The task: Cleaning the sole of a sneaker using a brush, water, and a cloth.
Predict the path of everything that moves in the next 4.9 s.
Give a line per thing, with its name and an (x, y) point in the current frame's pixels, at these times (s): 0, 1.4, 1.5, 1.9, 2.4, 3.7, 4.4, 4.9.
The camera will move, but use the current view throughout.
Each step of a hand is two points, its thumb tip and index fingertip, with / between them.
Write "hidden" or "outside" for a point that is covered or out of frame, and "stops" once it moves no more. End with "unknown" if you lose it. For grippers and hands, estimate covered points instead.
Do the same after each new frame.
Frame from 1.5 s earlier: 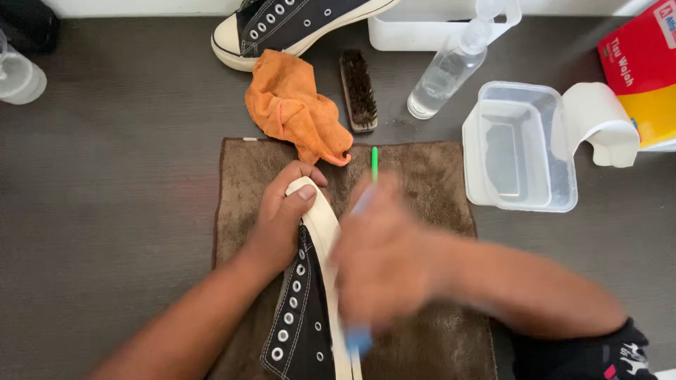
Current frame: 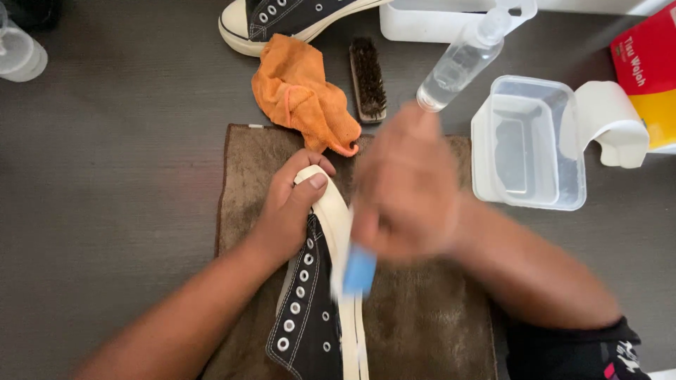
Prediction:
blue and red scrub brush: (358, 264) (365, 338) (368, 278) (368, 254) (374, 338) (375, 310) (366, 256) (428, 284)
right hand: (368, 184)/(373, 203) (335, 323)/(363, 304) (361, 233)/(372, 235) (366, 182)/(381, 189) (354, 318)/(373, 306) (360, 260)/(375, 275) (373, 187)/(380, 195) (463, 213)/(465, 220)

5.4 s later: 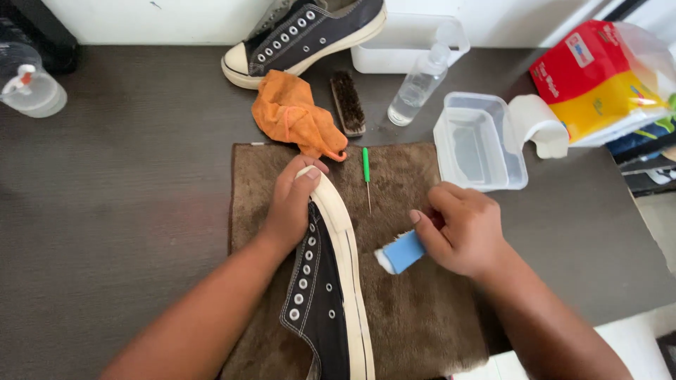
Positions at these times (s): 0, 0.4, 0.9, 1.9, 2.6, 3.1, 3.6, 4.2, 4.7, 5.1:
black canvas sneaker: (330, 283) (329, 286) (319, 283) (322, 283) (318, 280) (319, 284) (324, 292) (324, 296) (322, 276) (321, 277)
blue and red scrub brush: (408, 249) (411, 247) (431, 198) (412, 202) hidden hidden (418, 209) stops
orange cloth: (295, 115) (295, 115) (295, 115) (295, 115) (272, 112) (289, 166) (305, 185) (320, 234) (330, 289) (340, 321)
left hand: (314, 171)/(325, 171) (315, 167)/(327, 171) (304, 169)/(319, 169) (307, 164)/(319, 165) (307, 168)/(318, 171) (307, 167)/(323, 157) (308, 168)/(316, 175) (308, 169)/(311, 181) stops
right hand: (413, 212)/(438, 223) (430, 257)/(427, 246) (445, 217)/(456, 209) (411, 213)/(419, 204) (287, 124)/(275, 96) (313, 162)/(279, 133) (325, 230)/(309, 186) (345, 281)/(328, 244) (354, 330)/(342, 294) (363, 364)/(351, 329)

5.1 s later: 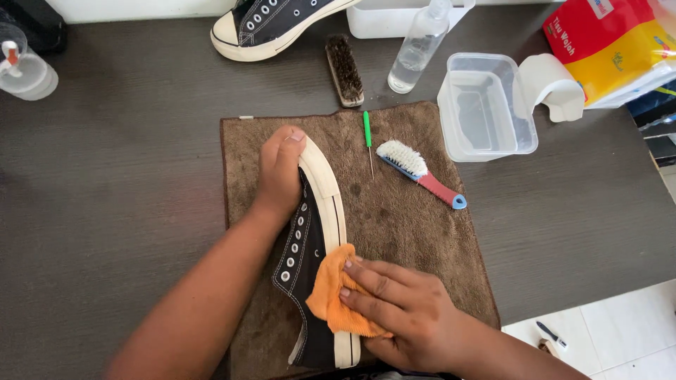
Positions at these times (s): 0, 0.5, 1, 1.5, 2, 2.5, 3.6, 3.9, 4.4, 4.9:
orange cloth: (337, 291) (356, 338) (348, 168) (331, 215) (344, 309) (362, 348) (350, 276) (358, 308) (372, 351) (352, 269)
right hand: (358, 330)/(344, 295) (401, 366)/(368, 342) (357, 197)/(362, 162) (336, 237)/(314, 203) (355, 333)/(326, 307) outside/(343, 353) (358, 292)/(330, 268) (371, 336)/(334, 303) (395, 378)/(352, 358) (364, 285)/(339, 265)

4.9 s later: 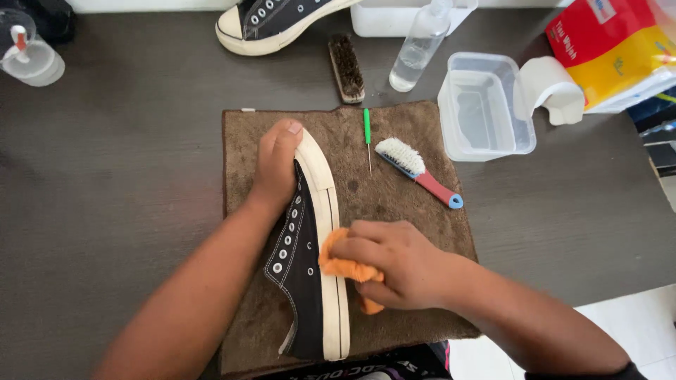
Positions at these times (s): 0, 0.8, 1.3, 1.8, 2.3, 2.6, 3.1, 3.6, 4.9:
black canvas sneaker: (309, 247) (313, 249) (314, 248) (314, 248) (316, 245) (319, 242) (310, 192) (323, 185) (396, 256)
orange cloth: (346, 262) (371, 331) (367, 71) (272, 88) (294, 90) stops
left hand: (297, 129)/(300, 149) (299, 129)/(300, 149) (300, 130)/(303, 146) (300, 129)/(308, 144) (303, 124)/(305, 142) (290, 118)/(296, 133) (192, 85)/(225, 88) (159, 111)/(185, 99) (393, 207)/(394, 201)
right hand: (357, 275)/(332, 255) (383, 346)/(358, 338) (369, 73)/(369, 15) (291, 91)/(289, 69) (387, 146)/(393, 122) (411, 198)/(423, 180) (384, 316)/(405, 235) (392, 259)/(413, 186) (458, 207)/(460, 154)

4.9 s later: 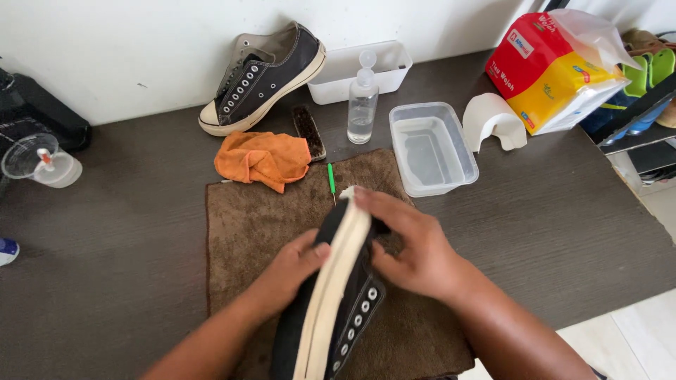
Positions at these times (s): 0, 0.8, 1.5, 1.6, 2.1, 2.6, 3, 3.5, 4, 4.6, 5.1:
black canvas sneaker: (332, 293) (315, 270) (315, 260) (313, 261) (300, 265) (310, 261) (310, 250) (314, 244) stops
blue and red scrub brush: (348, 192) (373, 208) (372, 201) (374, 193) (399, 172) (453, 134) (442, 138) (437, 145) (435, 150) stops
left hand: (328, 250)/(339, 243) (293, 227)/(309, 209) (284, 223)/(303, 204) (282, 218)/(308, 204) (269, 193)/(296, 184) (281, 186)/(300, 179) (284, 191)/(304, 182) (290, 188)/(313, 183) (294, 189)/(315, 185) (294, 191)/(310, 184) (297, 187)/(318, 185)
right hand: (375, 243)/(359, 200) (386, 226)/(391, 209) (394, 219)/(388, 206) (393, 211)/(388, 196) (418, 186)/(417, 172) (464, 150)/(469, 136) (458, 151)/(458, 133) (452, 154)/(449, 142) (450, 159)/(447, 147) stops

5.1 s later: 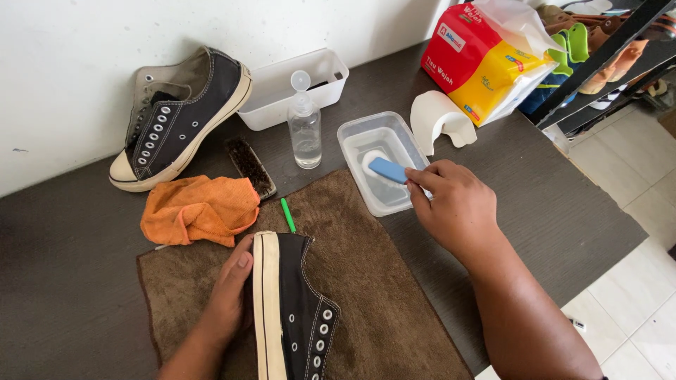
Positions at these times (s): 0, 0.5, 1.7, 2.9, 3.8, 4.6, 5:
blue and red scrub brush: (395, 173) (395, 173) (398, 159) (391, 152) stops
left hand: (251, 253)/(275, 239) (248, 255)/(259, 234) (251, 254)/(271, 236) (248, 254)/(270, 234) (248, 255)/(272, 240) (246, 257)/(260, 236) (248, 257)/(267, 237)
right hand: (414, 183)/(408, 173) (414, 182)/(408, 173) (417, 169)/(414, 159) (412, 171)/(407, 154) stops

